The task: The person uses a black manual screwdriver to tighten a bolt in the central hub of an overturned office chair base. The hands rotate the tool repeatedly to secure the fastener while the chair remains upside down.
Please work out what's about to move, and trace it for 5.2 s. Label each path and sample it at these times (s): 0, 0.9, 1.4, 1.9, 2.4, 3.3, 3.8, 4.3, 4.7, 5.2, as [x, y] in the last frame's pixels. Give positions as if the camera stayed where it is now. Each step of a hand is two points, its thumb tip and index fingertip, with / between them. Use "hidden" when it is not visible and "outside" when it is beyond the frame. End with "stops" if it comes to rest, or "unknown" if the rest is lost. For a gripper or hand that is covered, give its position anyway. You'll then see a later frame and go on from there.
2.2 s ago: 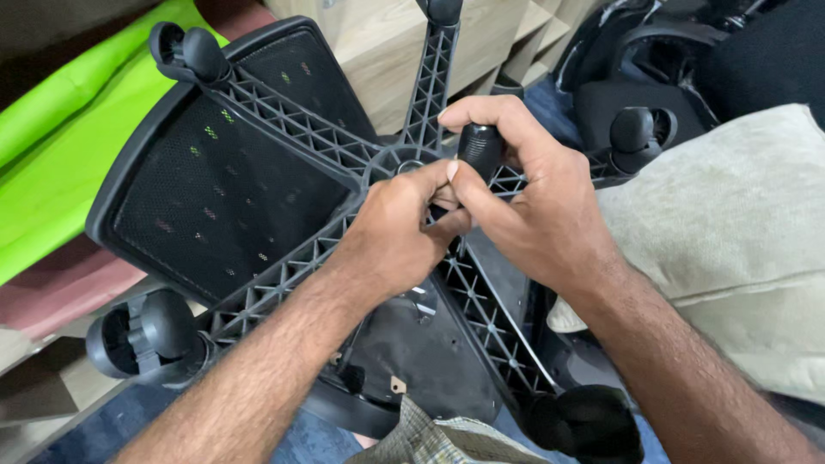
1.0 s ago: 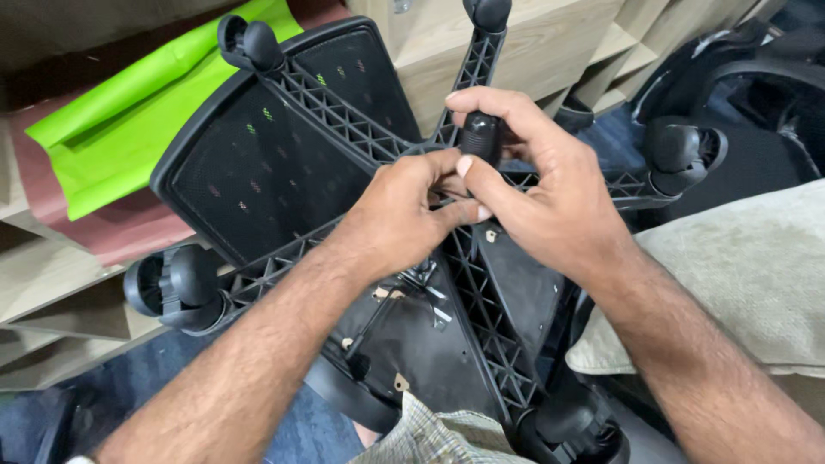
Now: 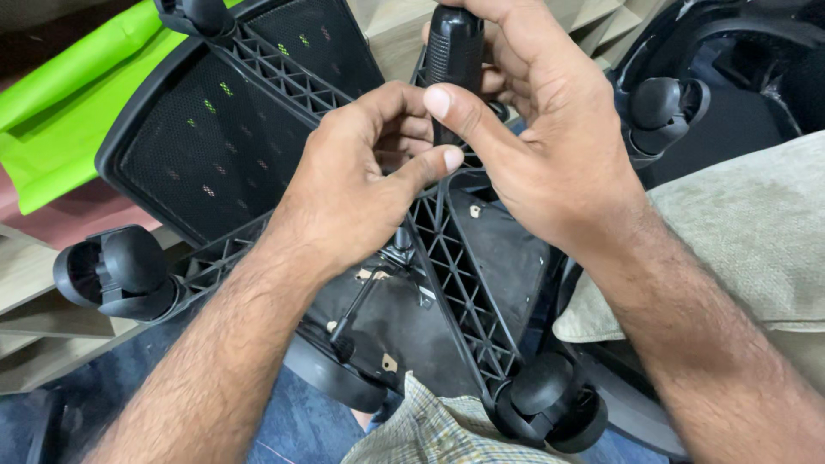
black screwdriver: [454, 71] [442, 108] [432, 114] [414, 102] [423, 95] [422, 103] [437, 77] [438, 103] [449, 99] [476, 88]
black five-legged office chair base: [419, 157] [419, 146] [416, 149] [405, 145] [395, 145] [404, 139] [410, 150] [421, 145] [433, 138] [446, 137]
left hand: [455, 160]/[447, 124] [436, 181]/[439, 151] [437, 186]/[439, 161] [428, 191]/[427, 166] [439, 179]/[431, 157] [422, 188]/[432, 156] [437, 166]/[440, 138] [426, 176]/[415, 157] [431, 167]/[446, 121] [450, 153]/[444, 132]
right hand: [434, 96]/[440, 1] [426, 130]/[419, 45] [412, 141]/[407, 38] [403, 129]/[401, 27] [414, 114]/[416, 16] [408, 128]/[402, 10] [430, 114]/outside [422, 141]/[421, 37] [435, 117]/[423, 38] [464, 98]/[447, 28]

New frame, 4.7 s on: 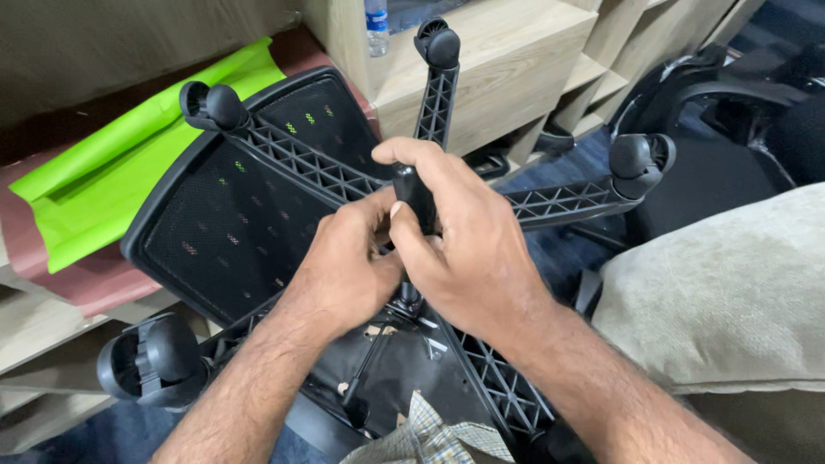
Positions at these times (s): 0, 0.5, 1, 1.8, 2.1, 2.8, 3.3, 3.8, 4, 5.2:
black screwdriver: [414, 196] [440, 184] [415, 184] [408, 187] [410, 188] [421, 176] [427, 177] [437, 184] [447, 182] [430, 197]
black five-legged office chair base: [410, 219] [424, 216] [413, 223] [387, 207] [375, 209] [381, 204] [395, 211] [416, 223] [416, 225] [383, 223]
left hand: [409, 245]/[423, 205] [427, 232]/[423, 211] [428, 227]/[411, 207] [403, 256]/[424, 204] [413, 235]/[398, 219] [417, 239]/[416, 210] [427, 236]/[410, 215] [430, 243]/[417, 219] [442, 234]/[420, 198] [434, 256]/[421, 224]
right hand: [403, 210]/[390, 150] [429, 193]/[412, 138] [404, 198]/[384, 138] [395, 198]/[382, 141] [384, 189]/[388, 142] [404, 179]/[402, 149] [403, 182]/[392, 135] [406, 191]/[400, 154] [422, 185]/[412, 148] [407, 187]/[406, 176]

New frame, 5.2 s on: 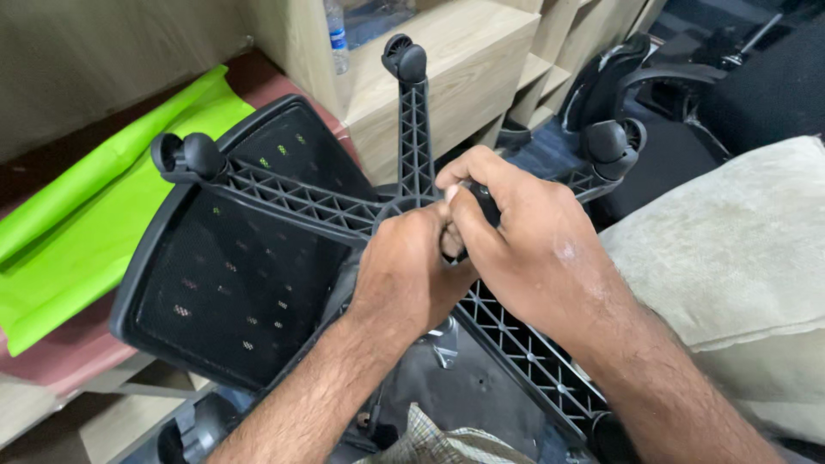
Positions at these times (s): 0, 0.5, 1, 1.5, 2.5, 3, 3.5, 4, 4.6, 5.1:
black screwdriver: [478, 206] [484, 209] [468, 181] [460, 188] [488, 189] [460, 197] [454, 189] [452, 191] [472, 191] [463, 191]
left hand: [475, 263]/[457, 232] [465, 254]/[461, 233] [456, 244]/[445, 232] [447, 238]/[461, 214] [470, 249]/[474, 221] [442, 260]/[434, 249] [441, 251]/[430, 243] [442, 244]/[458, 230] [459, 256]/[467, 235] [452, 248]/[441, 236]
right hand: [456, 199]/[447, 187] [444, 193]/[443, 169] [441, 191]/[446, 147] [442, 227]/[429, 178] [468, 218]/[474, 132] [444, 233]/[448, 139] [441, 224]/[444, 129] [431, 215]/[432, 129] [450, 226]/[470, 137] [457, 228]/[465, 123]

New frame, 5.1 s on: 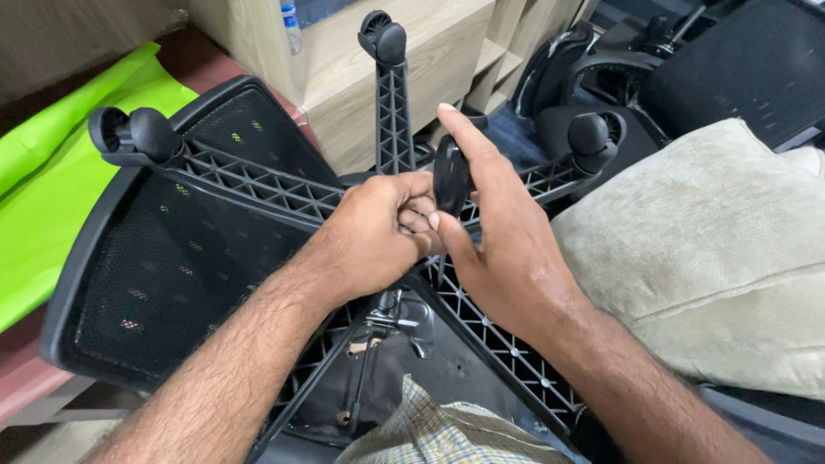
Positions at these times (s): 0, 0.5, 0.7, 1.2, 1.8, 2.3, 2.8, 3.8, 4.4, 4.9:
black screwdriver: [450, 180] [444, 176] [457, 179] [443, 182] [452, 189] [470, 157] [454, 186] stops
left hand: [436, 240]/[424, 228] [435, 236]/[442, 209] [423, 228]/[453, 206] [428, 237]/[445, 203] [434, 239]/[424, 224] [461, 215]/[450, 197] [442, 250]/[443, 240] [448, 229]/[466, 184] [443, 237]/[443, 201] [440, 237]/[435, 218]
right hand: [443, 219]/[451, 108] [424, 197]/[434, 117] [441, 196]/[444, 112] [443, 208]/[431, 128] [424, 214]/[437, 136] [438, 175]/[471, 104] [441, 198]/[444, 131] [451, 217]/[435, 141] [429, 198]/[443, 133] [428, 196]/[432, 138]

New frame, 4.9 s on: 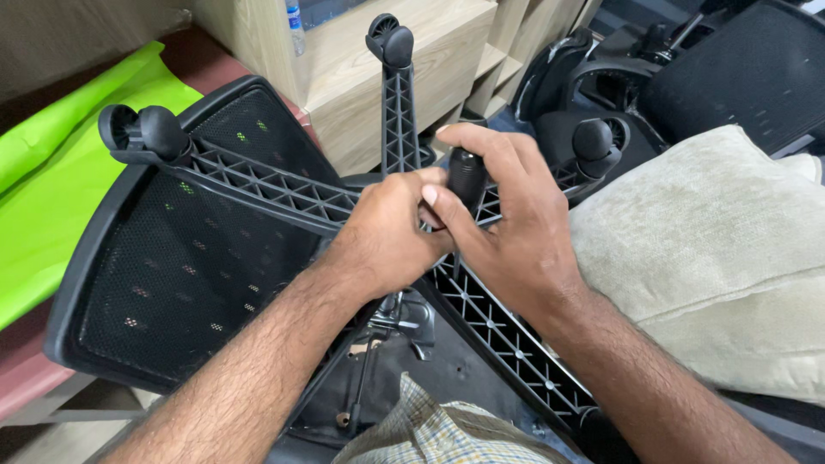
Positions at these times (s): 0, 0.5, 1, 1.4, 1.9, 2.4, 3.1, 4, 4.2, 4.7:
black screwdriver: [465, 183] [463, 187] [460, 185] [460, 186] [464, 176] [466, 171] [479, 138] [469, 159] [471, 156] [468, 152]
left hand: [449, 233]/[443, 214] [445, 234]/[442, 211] [445, 230]/[442, 209] [444, 235]/[458, 209] [449, 232]/[458, 201] [455, 234]/[455, 203] [461, 198]/[460, 170] [461, 220]/[464, 173] [454, 224]/[445, 168] [459, 215]/[459, 191]
right hand: [440, 190]/[447, 133] [437, 198]/[445, 135] [438, 198]/[446, 136] [444, 208]/[442, 134] [443, 197]/[446, 115] [439, 199]/[454, 106] [455, 169]/[485, 77] [456, 180]/[488, 81] [461, 178]/[481, 91] [445, 174]/[465, 94]

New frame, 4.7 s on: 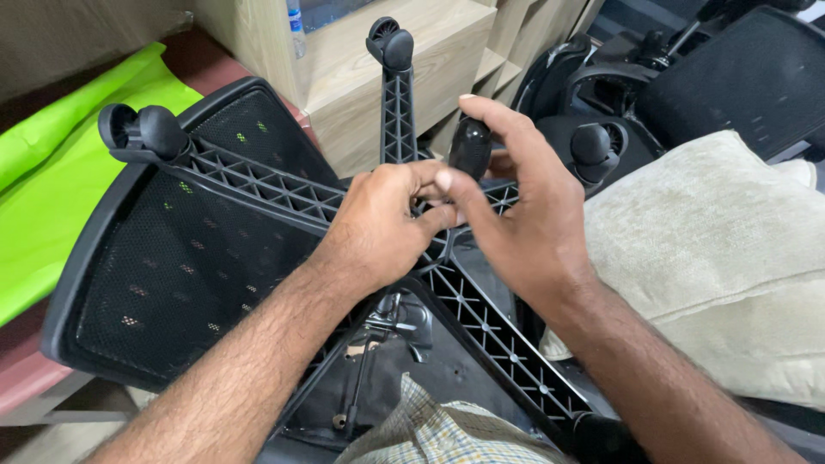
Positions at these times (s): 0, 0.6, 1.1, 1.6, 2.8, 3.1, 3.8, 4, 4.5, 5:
black screwdriver: [469, 155] [473, 150] [471, 134] [455, 157] [452, 165] [454, 171] [456, 164] [454, 161] [455, 165] [465, 153]
left hand: [460, 217]/[461, 194] [459, 219]/[453, 195] [475, 211]/[469, 201] [457, 236]/[406, 241] [442, 240]/[446, 194] [435, 242]/[424, 226] [455, 250]/[422, 228] [449, 249]/[429, 246] [459, 236]/[452, 212] [378, 287]/[368, 206]
right hand: [446, 176]/[467, 97] [464, 178]/[475, 91] [462, 169]/[491, 71] [445, 187]/[469, 89] [451, 192]/[473, 96] [424, 201]/[445, 110] [430, 187]/[455, 91] [446, 181]/[481, 78] [439, 189]/[484, 82] [454, 186]/[497, 78]

